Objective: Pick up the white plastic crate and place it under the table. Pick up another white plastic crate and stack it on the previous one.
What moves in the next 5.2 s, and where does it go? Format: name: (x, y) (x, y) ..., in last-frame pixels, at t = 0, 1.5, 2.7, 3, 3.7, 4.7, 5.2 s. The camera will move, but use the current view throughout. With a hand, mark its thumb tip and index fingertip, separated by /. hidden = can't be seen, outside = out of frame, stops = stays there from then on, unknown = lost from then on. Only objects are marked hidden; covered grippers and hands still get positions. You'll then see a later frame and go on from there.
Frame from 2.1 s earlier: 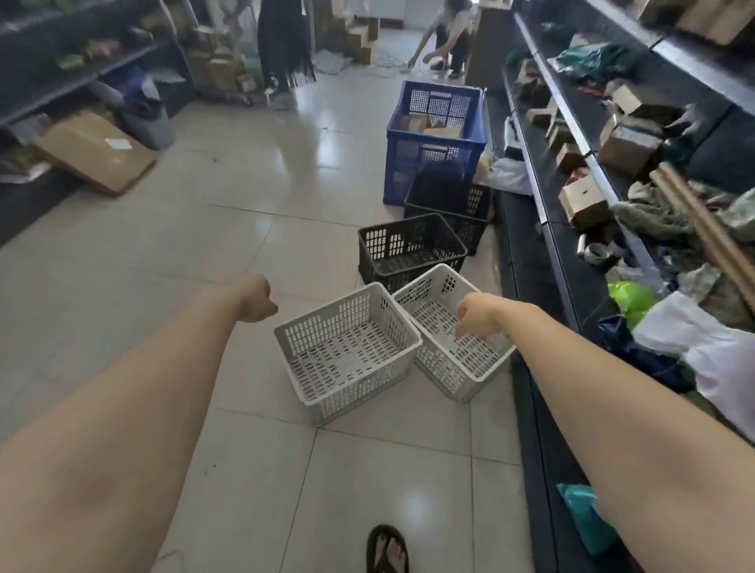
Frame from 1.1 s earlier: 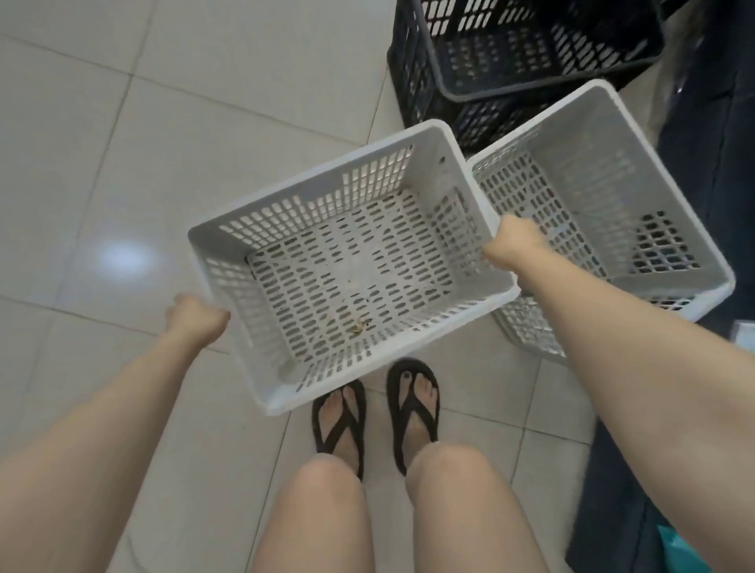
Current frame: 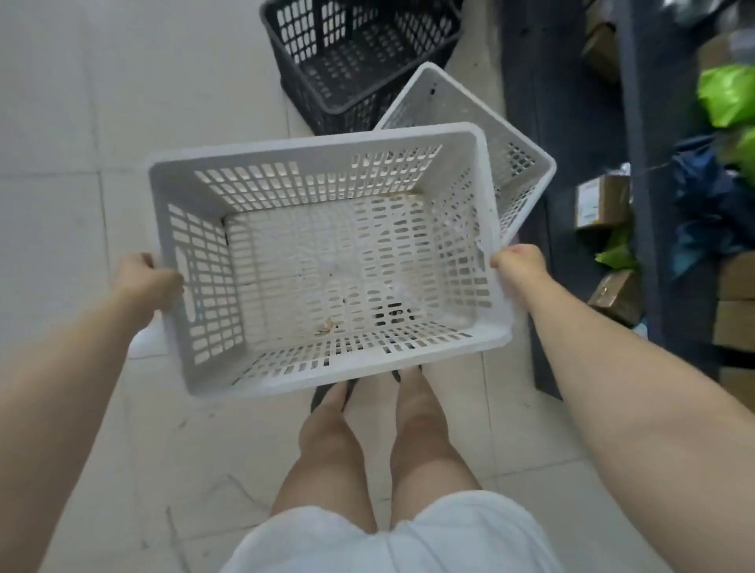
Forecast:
white plastic crate: (334, 260) outside (743, 543) (719, 525) (728, 534) stops
left hand: (182, 280)/(177, 270) outside outside (748, 484)/(731, 457) outside outside (585, 291)/(549, 272)
right hand: (492, 263)/(492, 260) outside outside outside outside outside (740, 354)/(741, 355)

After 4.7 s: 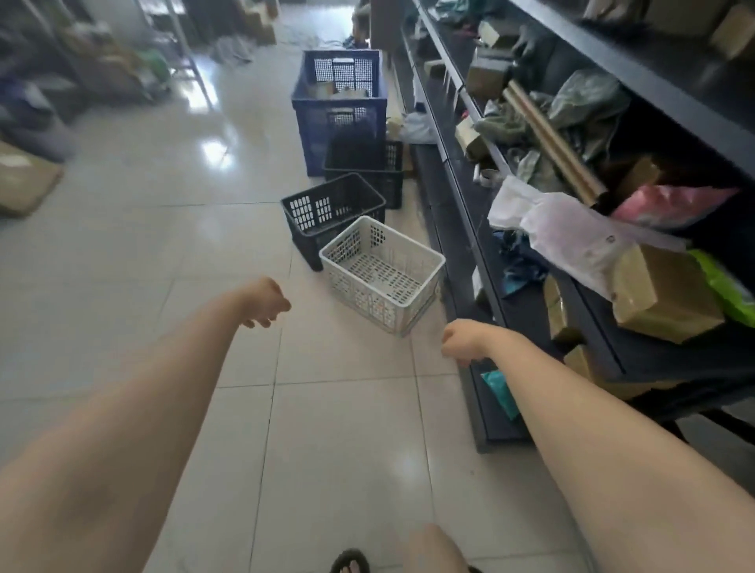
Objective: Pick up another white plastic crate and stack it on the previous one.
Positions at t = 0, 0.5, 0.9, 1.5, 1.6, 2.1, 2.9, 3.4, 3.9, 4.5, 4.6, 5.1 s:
white plastic crate: (382, 274) (382, 274) (382, 274) (383, 278) (383, 285) (385, 274) (388, 309) (436, 493) outside outside outside outside
left hand: (286, 307)/(281, 314) (323, 201)/(321, 205) (330, 175)/(327, 181) (336, 226)/(332, 228) (338, 239)/(332, 240) (343, 218)/(339, 217) (371, 215)/(370, 214) (443, 352)/(440, 345) (652, 467)/(646, 457) outside outside outside
right hand: (450, 350)/(450, 357) (423, 243)/(423, 243) (423, 207)/(428, 212) (410, 270)/(418, 278) (413, 277)/(422, 283) (431, 270)/(437, 271) (391, 362)/(405, 365) outside outside outside outside outside

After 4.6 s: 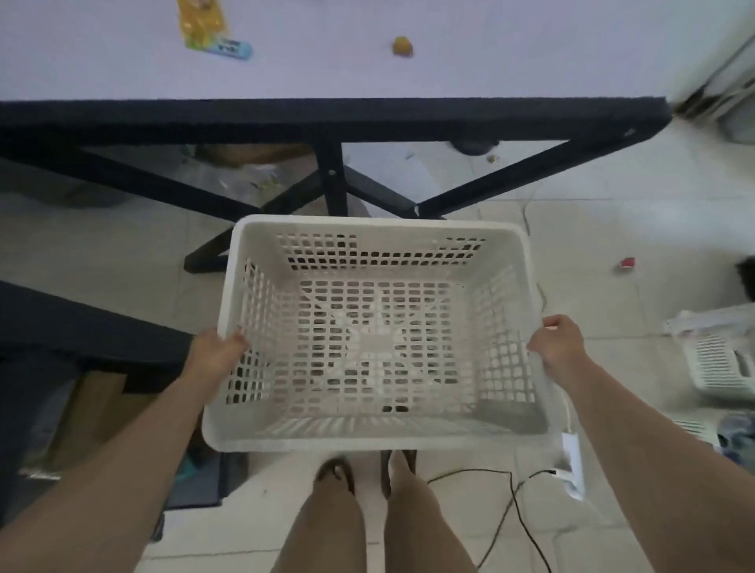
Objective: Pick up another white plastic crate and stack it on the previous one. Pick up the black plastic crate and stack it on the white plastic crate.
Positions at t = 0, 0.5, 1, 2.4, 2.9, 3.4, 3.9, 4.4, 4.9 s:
white plastic crate: (377, 333) (374, 317) stops
left hand: (244, 331)/(243, 340) (286, 312)/(256, 298) (238, 305)/(233, 299) unknown
right hand: (534, 344)/(538, 323) (483, 301)/(499, 296) (450, 274)/(444, 279) unknown

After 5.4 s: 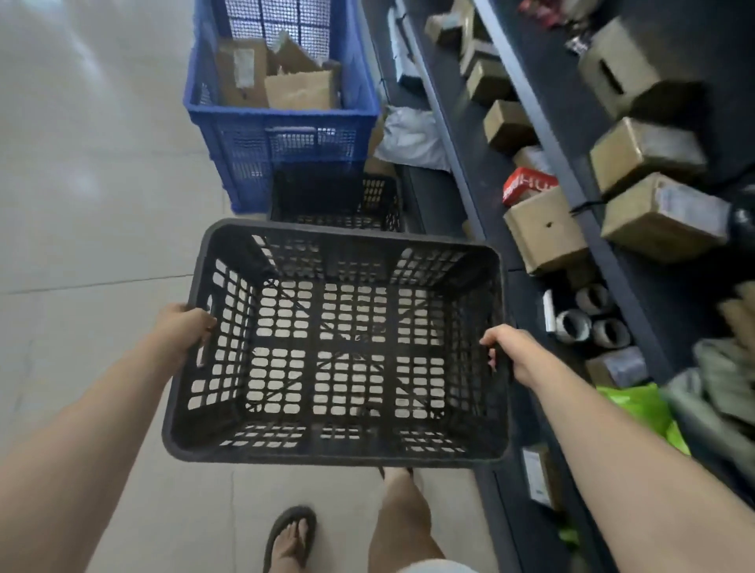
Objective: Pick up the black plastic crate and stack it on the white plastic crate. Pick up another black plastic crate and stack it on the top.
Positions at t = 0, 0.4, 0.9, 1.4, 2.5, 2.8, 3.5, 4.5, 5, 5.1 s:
black plastic crate: (344, 345) (416, 516) outside outside outside outside outside hidden hidden hidden
left hand: (210, 324)/(210, 320) (298, 442)/(299, 437) outside outside unknown
right hand: (484, 345)/(482, 346) outside outside unknown

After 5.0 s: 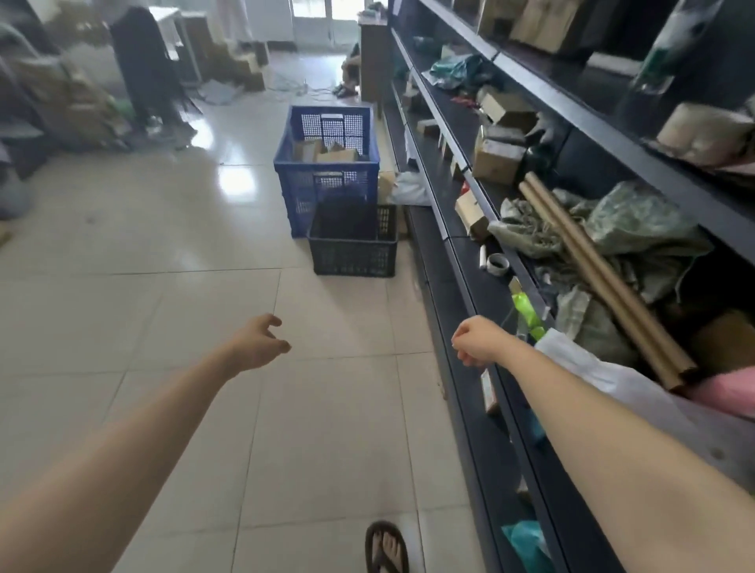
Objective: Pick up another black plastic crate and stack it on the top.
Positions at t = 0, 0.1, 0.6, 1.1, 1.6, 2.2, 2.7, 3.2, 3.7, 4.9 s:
black plastic crate: (353, 237) (353, 237) (353, 237) (353, 237) (353, 237) (352, 227) (345, 180) (346, 191) (353, 290) outside
left hand: (289, 346)/(280, 326) (288, 300)/(280, 286) (251, 198)/(247, 197) (282, 158)/(282, 160) (305, 189)/(301, 190) (311, 213)/(312, 212) (296, 154)/(296, 152) (291, 151)/(290, 154) (324, 215)/(319, 212) outside
right hand: (462, 343)/(455, 349) (450, 301)/(446, 311) (374, 201)/(376, 208) (384, 167)/(386, 174) (388, 202)/(389, 204) (396, 220)/(394, 217) (401, 170)/(407, 170) (405, 197)/(413, 197) (402, 356)/(398, 353) unknown

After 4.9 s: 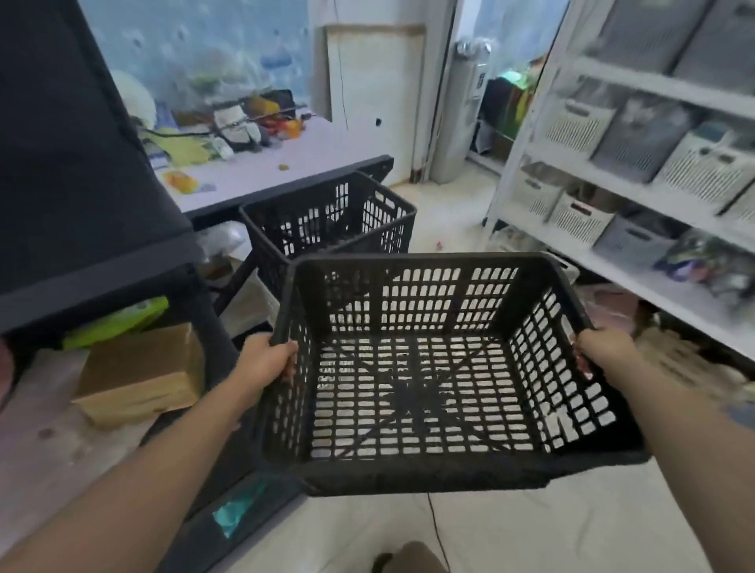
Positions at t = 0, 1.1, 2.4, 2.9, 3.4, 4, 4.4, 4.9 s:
black plastic crate: (434, 372) (328, 154) (315, 173) (315, 173) (314, 179) (320, 181) (319, 186) (315, 207)
left hand: (294, 344)/(296, 355) (239, 125)/(242, 131) (323, 252)/(281, 241) (316, 251)/(285, 243) (320, 252)/(281, 243) (322, 253)/(291, 246) (322, 255)/(290, 250) (339, 320)/(302, 311)
right hand: (584, 344)/(577, 348) (413, 100)/(409, 102) (401, 224)/(401, 201) (402, 222)/(403, 208) (399, 218)/(409, 200) (407, 213)/(414, 200) (403, 218)/(417, 213) (398, 274)/(399, 251)

